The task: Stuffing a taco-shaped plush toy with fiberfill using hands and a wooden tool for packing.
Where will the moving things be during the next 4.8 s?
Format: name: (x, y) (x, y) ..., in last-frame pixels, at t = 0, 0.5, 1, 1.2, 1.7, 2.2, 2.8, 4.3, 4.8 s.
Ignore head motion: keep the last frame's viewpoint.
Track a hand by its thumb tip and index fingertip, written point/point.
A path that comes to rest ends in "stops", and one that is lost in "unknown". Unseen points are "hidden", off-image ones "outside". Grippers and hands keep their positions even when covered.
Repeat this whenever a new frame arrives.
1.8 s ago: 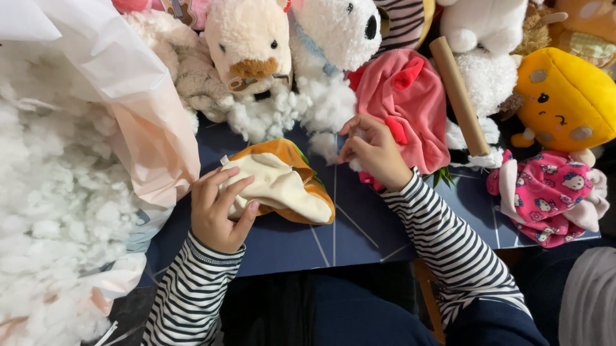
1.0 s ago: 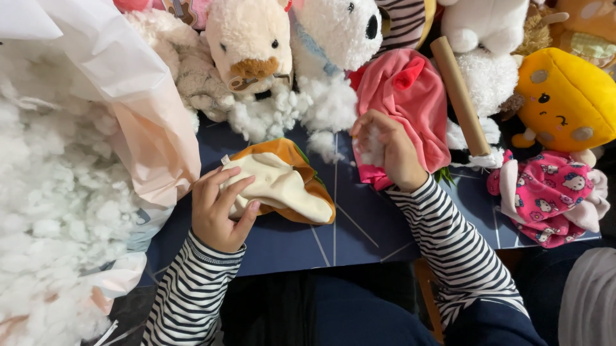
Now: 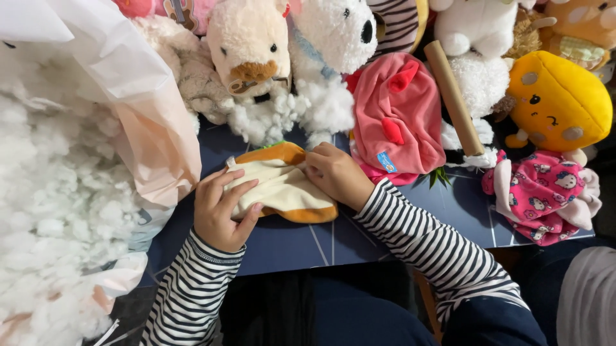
right hand: (308, 168)/(314, 169) (292, 196)/(297, 169) (285, 204)/(285, 200) (284, 210)/(284, 197) (300, 192)/(310, 177) (286, 212)/(288, 189) (288, 214)/(284, 204) (316, 162)/(314, 139) (323, 145)/(330, 141)

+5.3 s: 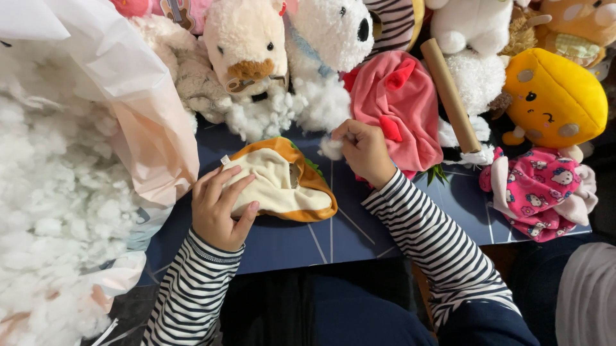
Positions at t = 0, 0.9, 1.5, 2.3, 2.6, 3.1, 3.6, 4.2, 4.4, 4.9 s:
white fiberfill clump: (331, 148) (341, 164) (333, 155) (327, 158) (330, 148) (325, 150) (319, 144) (311, 136) (319, 146) (309, 163)
right hand: (344, 138)/(334, 137) (327, 141)/(348, 163) (343, 151)/(330, 136) (339, 151)/(321, 133) (351, 148)/(329, 132) (327, 134)/(342, 154) (322, 147)/(332, 159) (318, 181)/(338, 176) (319, 167)/(321, 153) (320, 162)/(313, 159)

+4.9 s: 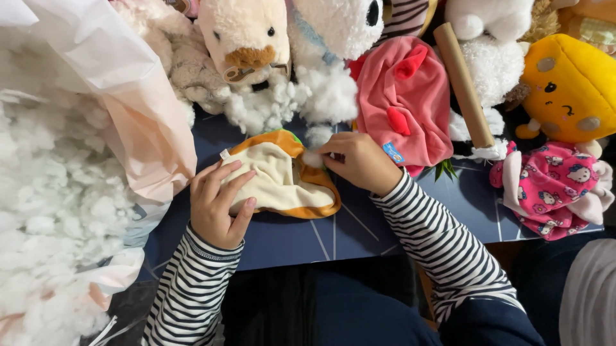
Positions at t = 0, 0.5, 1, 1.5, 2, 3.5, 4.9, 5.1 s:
left hand: (253, 198)/(253, 172) (254, 198)/(253, 173) (254, 198)/(253, 174) (255, 198)/(253, 173) (255, 197)/(254, 172) (262, 200)/(258, 177) (257, 195)/(240, 157) (259, 202)/(252, 165)
right hand: (324, 157)/(317, 153) (291, 184)/(287, 184) (293, 187)/(287, 182) (298, 180)/(297, 174) (297, 186)/(284, 185) (313, 179)/(307, 168) (285, 197)/(299, 190) (288, 208)/(292, 199)

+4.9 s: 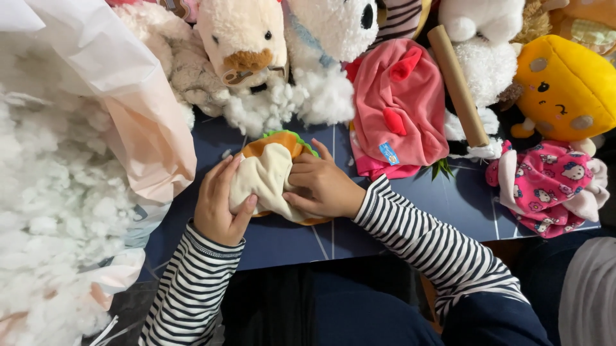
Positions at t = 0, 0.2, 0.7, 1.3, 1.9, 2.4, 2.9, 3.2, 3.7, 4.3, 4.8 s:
taco plush shell: (270, 178) (268, 179) (264, 183) (279, 174) (282, 164) (286, 168) stops
left hand: (255, 195)/(239, 158) (258, 202)/(250, 166) (257, 206)/(259, 173) (276, 204)/(273, 176) (266, 177)/(250, 143) (251, 181)/(250, 169) stops
right hand: (283, 197)/(297, 191) (286, 208)/(290, 199) (281, 218)/(281, 207) (309, 167)/(320, 162) (330, 126)/(326, 120) (329, 125)/(332, 119) (329, 136)/(332, 131) (359, 105)/(359, 95) (349, 112)/(358, 114) (359, 108)/(351, 99) (353, 114)/(349, 105)

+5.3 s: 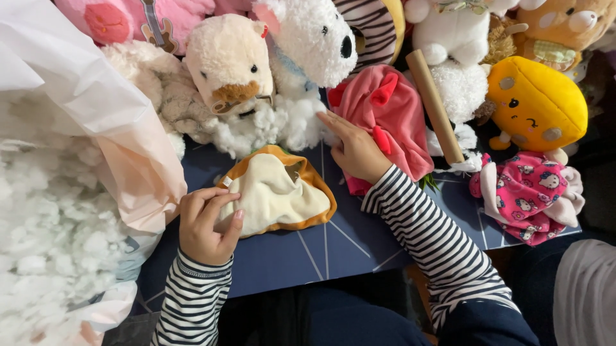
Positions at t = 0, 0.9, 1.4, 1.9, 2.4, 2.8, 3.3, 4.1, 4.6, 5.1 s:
wispy white fiberfill tuft: hidden (340, 128) (332, 135) (323, 139) (319, 152) (327, 161) (329, 153) (322, 134) (321, 128) (332, 133)
right hand: (340, 146)/(317, 112) (332, 136)/(341, 123) (327, 138)/(325, 125) (322, 143)/(322, 144) (323, 166)/(329, 165) (329, 183)/(333, 180) (334, 129)/(341, 135) (323, 145)/(323, 142) (331, 149)/(313, 132) (338, 151)/(324, 135)

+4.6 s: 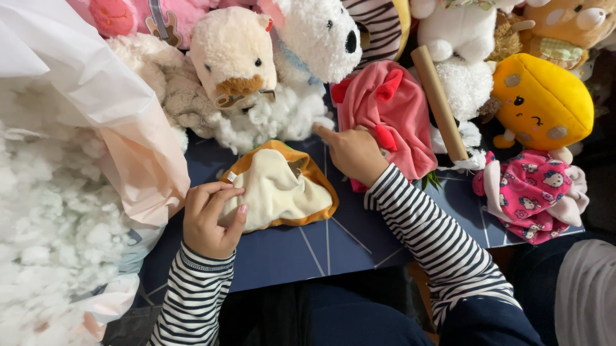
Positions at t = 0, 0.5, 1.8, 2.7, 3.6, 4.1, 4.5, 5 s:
wispy white fiberfill tuft: (324, 124) (335, 129) (342, 110) (335, 114) (335, 111) (341, 126) (336, 121) (322, 119)
right hand: (334, 145)/(317, 128) (341, 147)/(327, 131) (358, 137)/(352, 121) (342, 131)/(339, 120) (354, 131)/(347, 85) (356, 117)/(342, 118) (343, 125)/(356, 131) (337, 161)/(319, 121)

